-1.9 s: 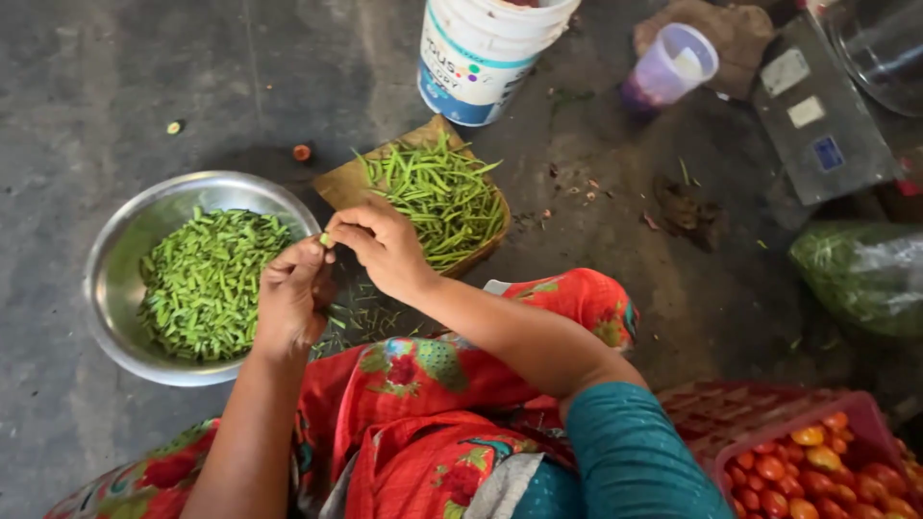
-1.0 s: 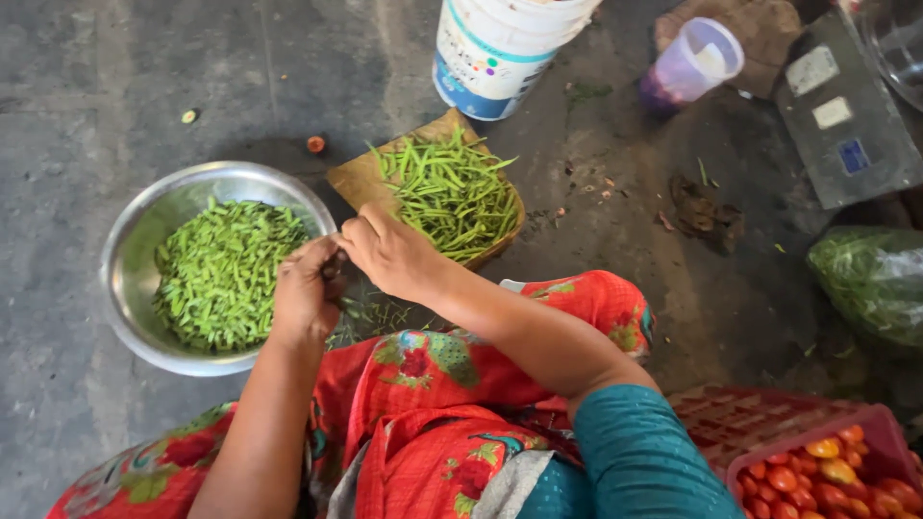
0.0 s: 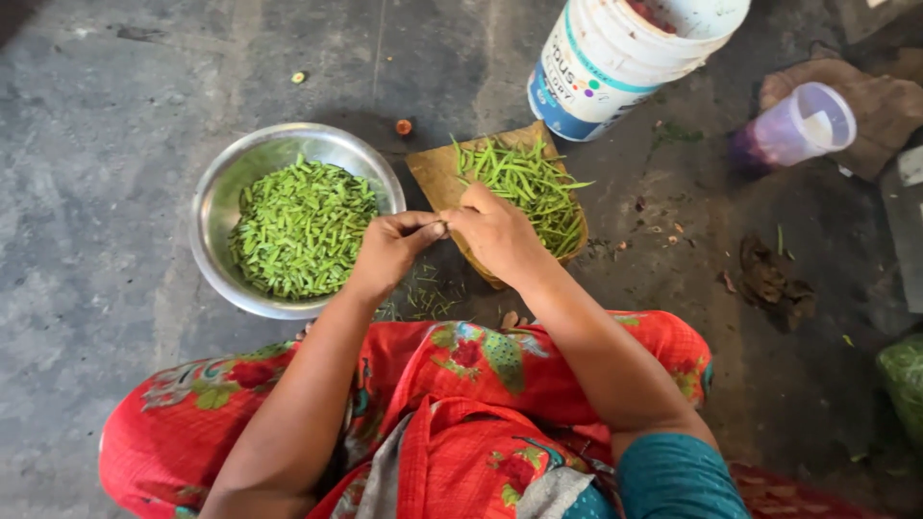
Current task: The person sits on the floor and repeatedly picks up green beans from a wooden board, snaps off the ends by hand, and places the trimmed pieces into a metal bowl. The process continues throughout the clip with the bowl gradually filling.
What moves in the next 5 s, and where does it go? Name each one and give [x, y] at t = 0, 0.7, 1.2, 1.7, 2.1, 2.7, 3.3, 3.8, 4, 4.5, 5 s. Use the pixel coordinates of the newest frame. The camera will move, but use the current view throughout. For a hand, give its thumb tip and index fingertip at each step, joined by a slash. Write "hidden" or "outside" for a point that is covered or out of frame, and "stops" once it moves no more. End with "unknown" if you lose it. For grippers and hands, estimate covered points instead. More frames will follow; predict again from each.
small handful of green beans: [441, 225] [449, 208] [439, 214] [412, 238] [389, 259] [451, 204] [457, 201] [456, 209] [436, 250] [427, 213] [424, 197]
left hand: [438, 229]/[444, 223] [443, 213]/[445, 192] [443, 217]/[434, 215] [478, 254]/[470, 250] [326, 174]/[411, 160] [437, 209]/[451, 219] [459, 208]/[465, 206] [435, 205]/[449, 201] [415, 186]/[428, 185] [357, 187]/[409, 179] [411, 188]/[418, 178]
right hand: [454, 224]/[452, 217] [453, 219]/[452, 194] [451, 213]/[444, 207] [407, 143]/[407, 135] [388, 165]/[382, 152] [466, 190]/[462, 186] [467, 201]/[465, 195] [477, 208]/[471, 205] [438, 256]/[445, 241] [431, 235]/[437, 234] [446, 216]/[446, 213]

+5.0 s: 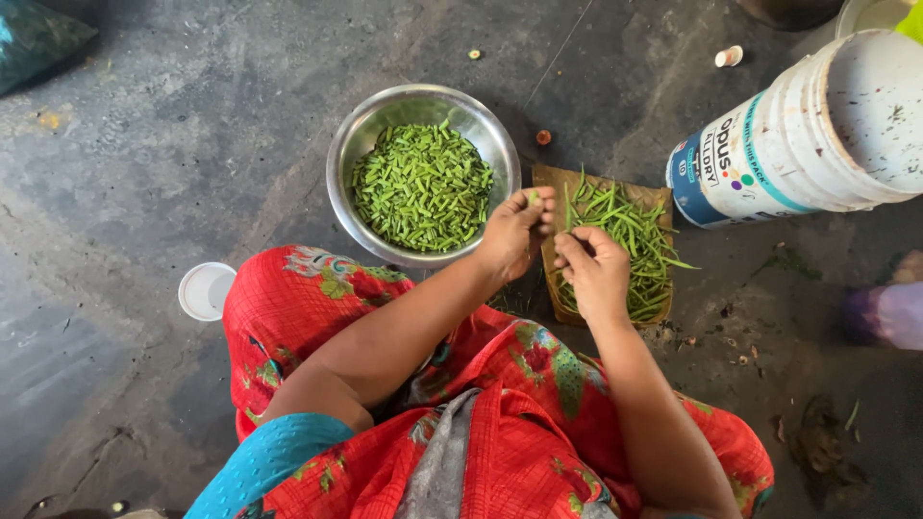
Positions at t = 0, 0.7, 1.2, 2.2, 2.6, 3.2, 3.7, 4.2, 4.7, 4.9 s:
small handful of green beans: [548, 213] [581, 224] [568, 229] [562, 237] [560, 240] [564, 249] [553, 243] [568, 229] hidden hidden
left hand: [539, 199]/[549, 194] [579, 229]/[581, 225] [572, 233]/[567, 238] [557, 248]/[562, 244] [555, 242]/[559, 247] [554, 242]/[560, 243] [551, 248]/[554, 224] [567, 232]/[570, 230] [543, 266]/[549, 230] [539, 257]/[543, 202]
right hand: [562, 239]/[561, 237] [590, 228]/[595, 222] [580, 244]/[585, 225] [538, 201]/[534, 182] [572, 238]/[569, 228] [595, 228]/[598, 221] [570, 252]/[563, 240] [581, 228]/[580, 225] [535, 146]/[533, 128] [543, 196]/[534, 185]

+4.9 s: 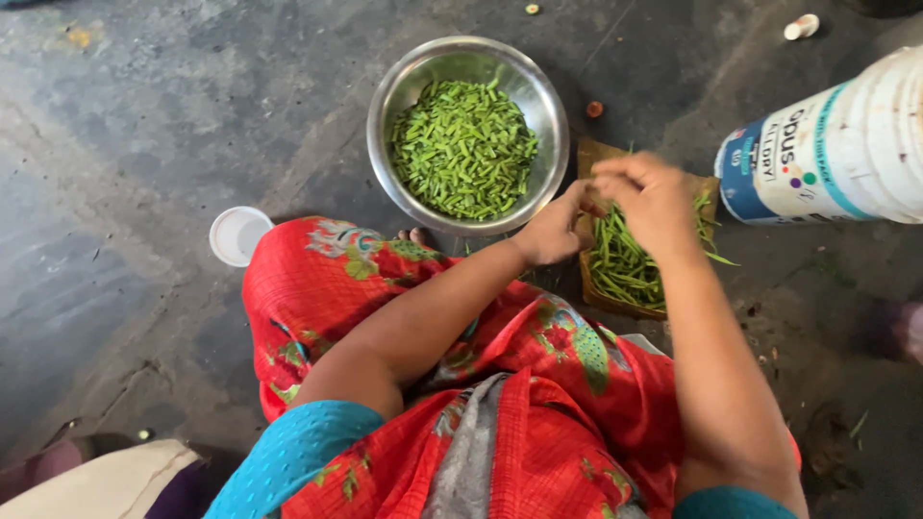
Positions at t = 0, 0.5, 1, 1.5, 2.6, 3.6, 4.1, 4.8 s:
left hand: [588, 240]/[600, 183] [592, 255]/[604, 189] [587, 231]/[590, 226] [580, 234]/[600, 223] outside outside unknown
right hand: [607, 178]/[600, 165] [589, 233]/[585, 223] [603, 234]/[608, 225] [641, 226]/[641, 212] [831, 246]/[838, 239] unknown

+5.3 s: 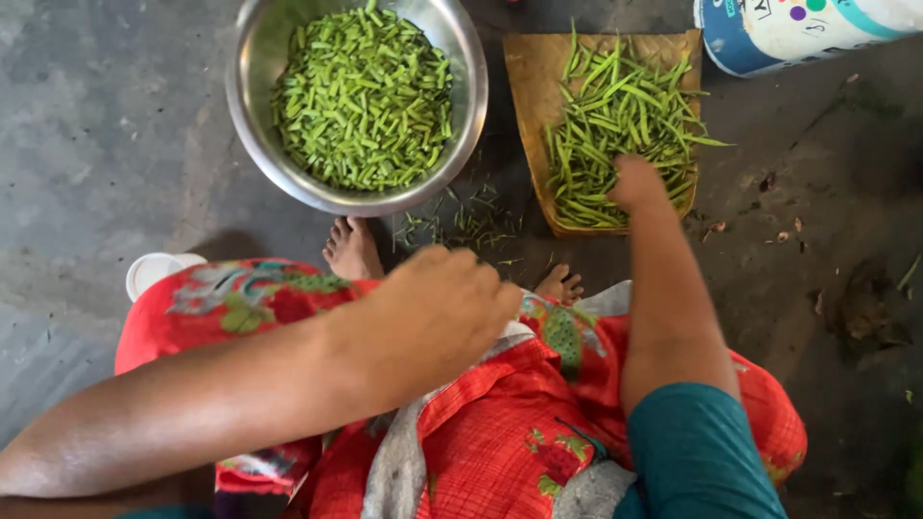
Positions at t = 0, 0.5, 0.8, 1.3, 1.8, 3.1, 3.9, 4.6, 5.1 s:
bunch of whole green beans: hidden hidden hidden [663, 118] [708, 94] [693, 71] [493, 101] [521, 157] [500, 128]
left hand: [465, 332]/[477, 307] [426, 243]/[434, 199] [413, 234]/[422, 187] [449, 199]/[455, 153] [734, 130]/[680, 57] [739, 72]/[714, 108] [541, 106]/[540, 100] [538, 176]/[547, 163] [535, 152]/[537, 148]
right hand: [602, 197]/[613, 157] [585, 194]/[586, 141] [590, 179]/[592, 131] [643, 146]/[657, 104] [694, 118]/[691, 75] [803, 33]/[797, 25] [573, 131]/[575, 112] [629, 83]/[621, 74] [564, 139]/[566, 124]

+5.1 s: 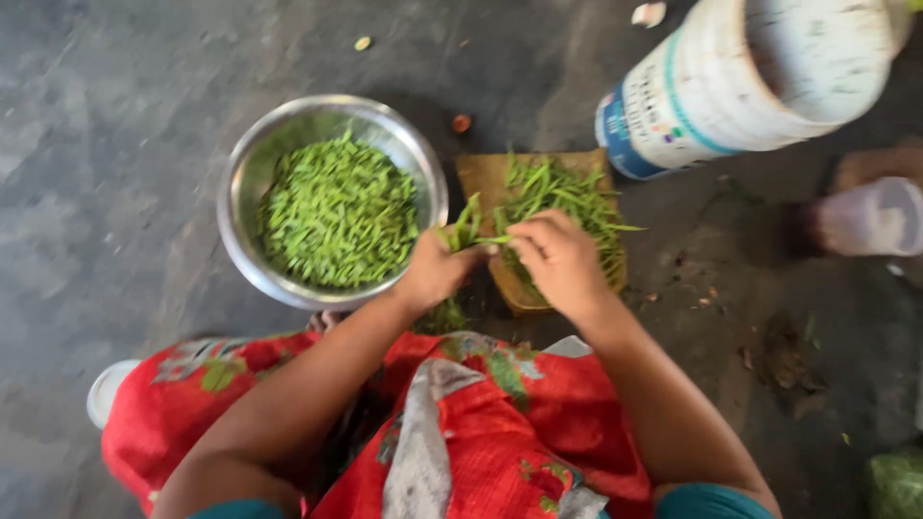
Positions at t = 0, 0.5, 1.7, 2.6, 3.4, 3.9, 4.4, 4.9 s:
bunch of whole green beans: [461, 235] [457, 239] [438, 217] [491, 255] [454, 232] [440, 238] [466, 254] [470, 258]
left hand: [491, 252]/[493, 249] [484, 251]/[485, 252] [462, 186]/[473, 194] [492, 269]/[494, 257] [492, 224]/[488, 233] [478, 216]/[484, 223] [502, 268]/[507, 262] [509, 253]/[513, 257]
right hand: [513, 242]/[513, 231] [501, 256]/[499, 251] [508, 244]/[503, 241] [516, 272]/[515, 262] [516, 220]/[518, 216] [481, 294]/[493, 287] [520, 267]/[522, 257] [529, 255]/[530, 247]

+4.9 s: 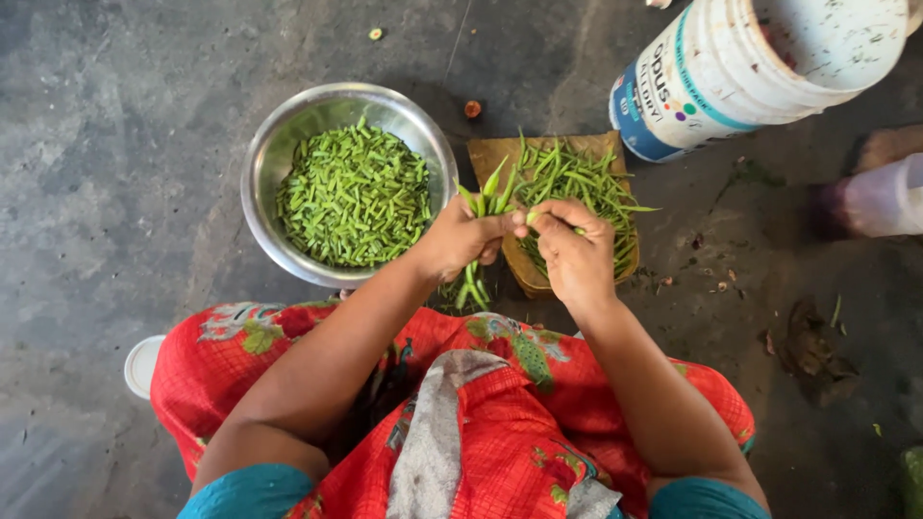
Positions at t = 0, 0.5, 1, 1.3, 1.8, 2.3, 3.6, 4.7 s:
bunch of whole green beans: [482, 223] [481, 218] [469, 214] [477, 220] [489, 224] [510, 228] [489, 221] [472, 218]
left hand: [521, 218]/[524, 223] [513, 208]/[516, 210] [502, 203]/[503, 216] [514, 223]/[516, 220] [525, 229]/[530, 222] [527, 255]/[539, 242] [514, 239]/[517, 227] [503, 233]/[502, 235]
right hand: [540, 221]/[541, 213] [562, 211]/[561, 198] [497, 239]/[506, 233] [533, 228]/[533, 215] [542, 231]/[545, 220] [570, 206]/[567, 201] [530, 235]/[531, 221] [520, 234]/[517, 222]

